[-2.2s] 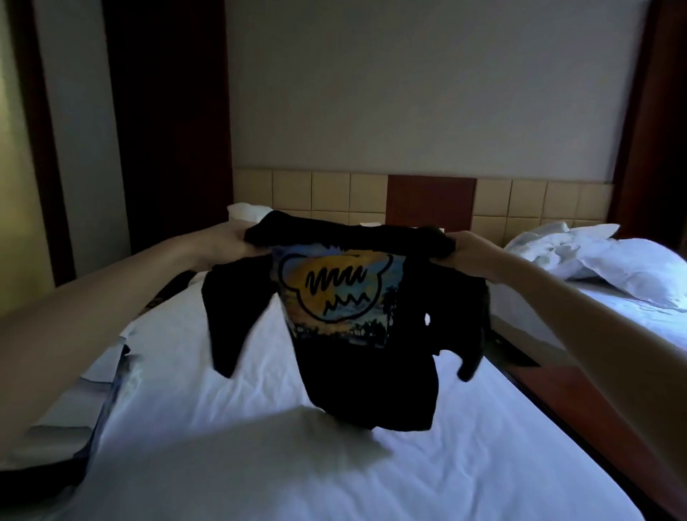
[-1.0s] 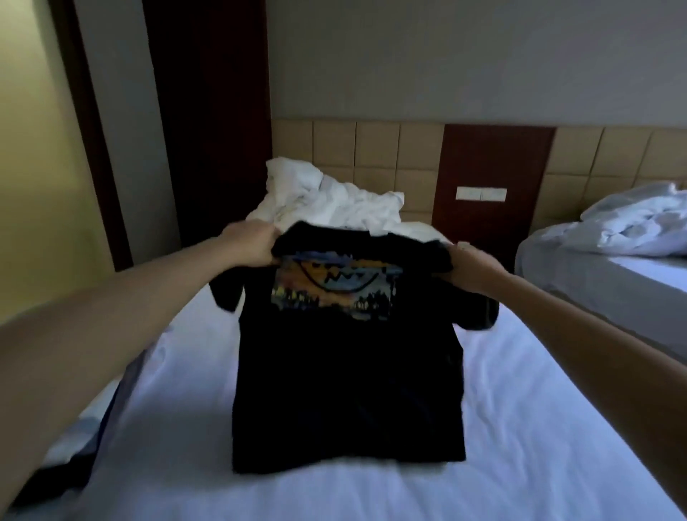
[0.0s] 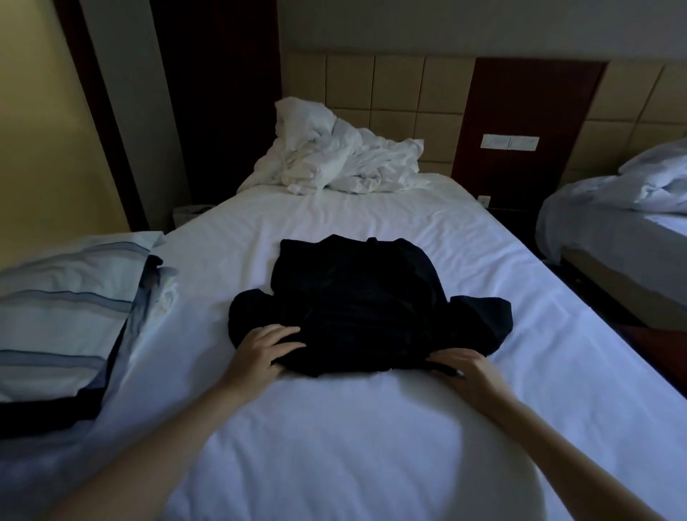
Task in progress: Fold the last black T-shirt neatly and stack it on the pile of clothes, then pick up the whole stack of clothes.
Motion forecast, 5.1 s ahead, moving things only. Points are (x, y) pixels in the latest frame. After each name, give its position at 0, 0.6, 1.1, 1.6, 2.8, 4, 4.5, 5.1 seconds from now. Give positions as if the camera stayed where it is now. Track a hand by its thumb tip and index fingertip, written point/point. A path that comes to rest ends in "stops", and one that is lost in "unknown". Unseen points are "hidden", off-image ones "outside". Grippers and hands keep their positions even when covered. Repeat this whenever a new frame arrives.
black T-shirt with colorful print: (363, 306) (360, 368) (351, 389) (362, 380) (377, 386) (364, 374) (365, 373) (358, 383)
left hand: (276, 360)/(301, 345) (257, 444)/(274, 417) (214, 425)/(221, 413) (226, 390)/(218, 380) (314, 377)/(321, 373) (318, 416)/(324, 379) (324, 415)/(330, 381) (447, 415)/(446, 392)
right hand: (429, 368)/(427, 361) (470, 476)/(465, 454) outside/(384, 483) (255, 488)/(238, 439) (316, 517)/(328, 480) (312, 333)/(315, 340) (335, 362)/(342, 342) (515, 446)/(543, 409)

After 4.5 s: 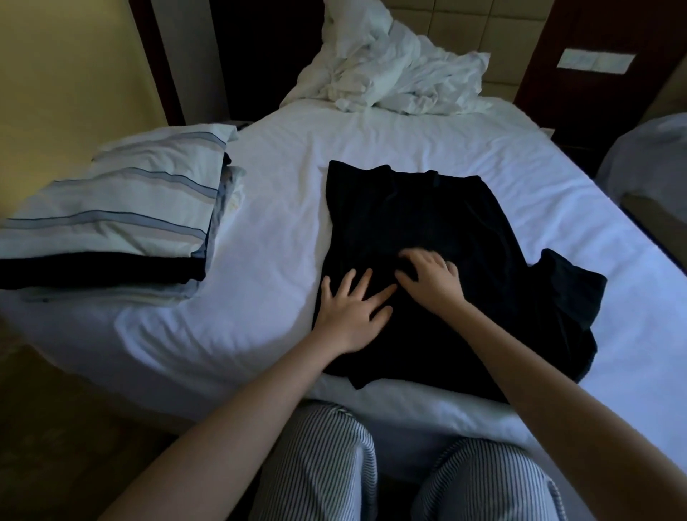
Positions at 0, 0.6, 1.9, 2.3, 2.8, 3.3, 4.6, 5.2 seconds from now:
black T-shirt with colorful print: (429, 274) (424, 281) (447, 284) (440, 284) (443, 286) (423, 283) (437, 300) outside
left hand: (389, 305)/(393, 280) (508, 313)/(507, 297) (512, 261)/(484, 270) (507, 271)/(498, 277) (492, 253)/(502, 264) (453, 265)/(442, 228) (343, 339)/(342, 322) outside
right hand: (399, 264)/(404, 249) (567, 347)/(600, 320) (569, 369)/(570, 328) (574, 364)/(556, 352) (572, 361)/(542, 346) (551, 371)/(540, 345) (562, 390)/(552, 387) outside

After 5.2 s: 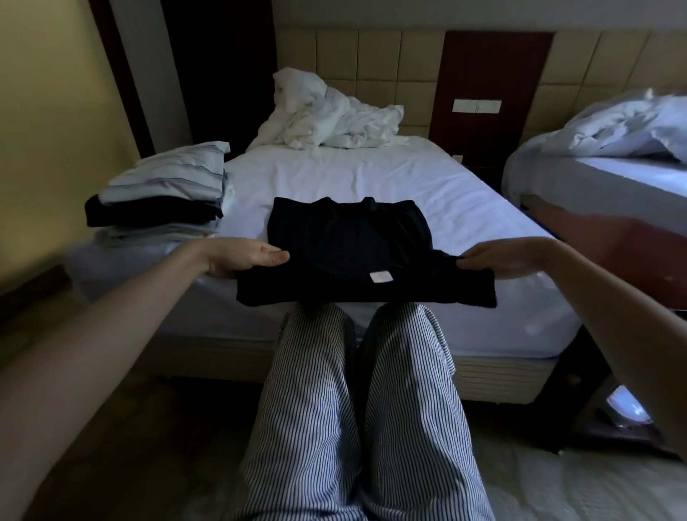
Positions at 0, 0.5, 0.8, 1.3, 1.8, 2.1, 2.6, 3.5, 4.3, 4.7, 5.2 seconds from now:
black T-shirt with colorful print: (354, 258) (355, 225) (352, 235) (351, 246) (351, 239) (351, 239) (352, 240) (349, 222) (355, 146) (347, 215) (348, 219)
left hand: (293, 258)/(297, 275) (296, 182)/(293, 190) (302, 185)/(300, 192) (330, 195)/(329, 194) (348, 215)/(349, 209) (340, 225)/(343, 218) (356, 208)/(350, 202) (349, 184)/(339, 192) (312, 130)/(311, 128) (294, 225)/(287, 228) (334, 205)/(333, 193)
right hand: (453, 269)/(452, 283) (420, 178)/(420, 188) (400, 179)/(403, 188) (375, 189)/(377, 189) (353, 202)/(354, 200) (343, 233)/(342, 230) (357, 249)/(384, 254) (363, 228)/(390, 216) (413, 149)/(413, 139) (396, 224)/(405, 227) (365, 197)/(367, 191)

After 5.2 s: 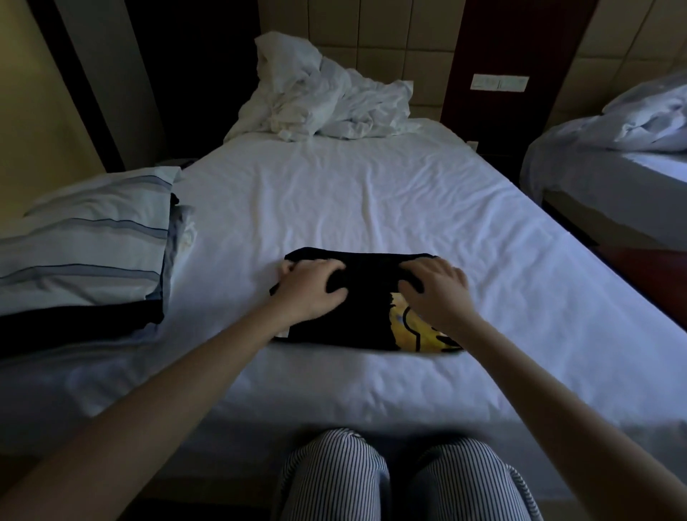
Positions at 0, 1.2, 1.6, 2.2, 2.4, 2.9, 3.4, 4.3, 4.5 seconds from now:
black T-shirt with colorful print: (370, 301) (370, 301) (355, 301) (376, 316) (368, 342) (356, 350) (246, 273) (65, 242) (65, 242)
left hand: (349, 284)/(345, 257) (336, 265)/(326, 252) (348, 319)/(356, 330) (347, 306)/(326, 317) (328, 309)/(300, 308) (308, 309)/(288, 280) (198, 211)/(190, 179) (81, 234)/(97, 220) (87, 222)/(96, 211)
right hand: (401, 274)/(400, 258) (398, 273)/(398, 266) (349, 275)/(364, 251) (380, 272)/(400, 291) (384, 285)/(400, 305) (371, 300)/(381, 312) (278, 230)/(283, 219) (40, 284)/(81, 236) (32, 260)/(82, 222)

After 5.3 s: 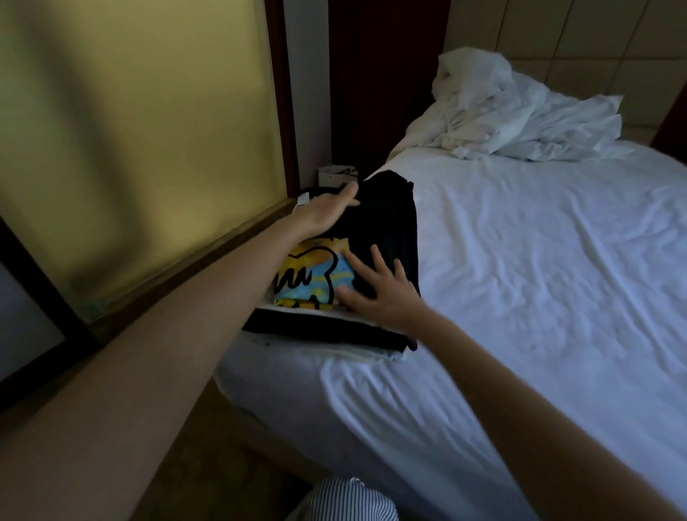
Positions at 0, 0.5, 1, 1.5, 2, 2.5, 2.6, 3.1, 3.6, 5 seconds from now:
black T-shirt with colorful print: (349, 247) (349, 247) (348, 244) (348, 238) (386, 224) (388, 232) (385, 221) (391, 246) (384, 235) (411, 216)
stack of folded clothes: (333, 309) (333, 309) (333, 306) (336, 278) (373, 248) (375, 254) (375, 245) (378, 264) (381, 261) (407, 241)
left hand: (358, 183)/(362, 204) (334, 229)/(326, 227) (325, 213)/(300, 235) (325, 206)/(316, 243) (381, 198)/(380, 200) (382, 199)/(359, 195) (366, 187)/(345, 194) (314, 233)/(291, 285) (316, 210)/(333, 243) (374, 155)/(369, 211)
right hand: (334, 286)/(343, 252) (351, 248)/(378, 231) (373, 225)/(412, 244) (365, 227)/(386, 244) (392, 217)/(430, 257) (402, 254)/(464, 296) (413, 241)/(497, 270) (407, 203)/(451, 213) (417, 196)/(418, 237) (477, 193)/(482, 247)

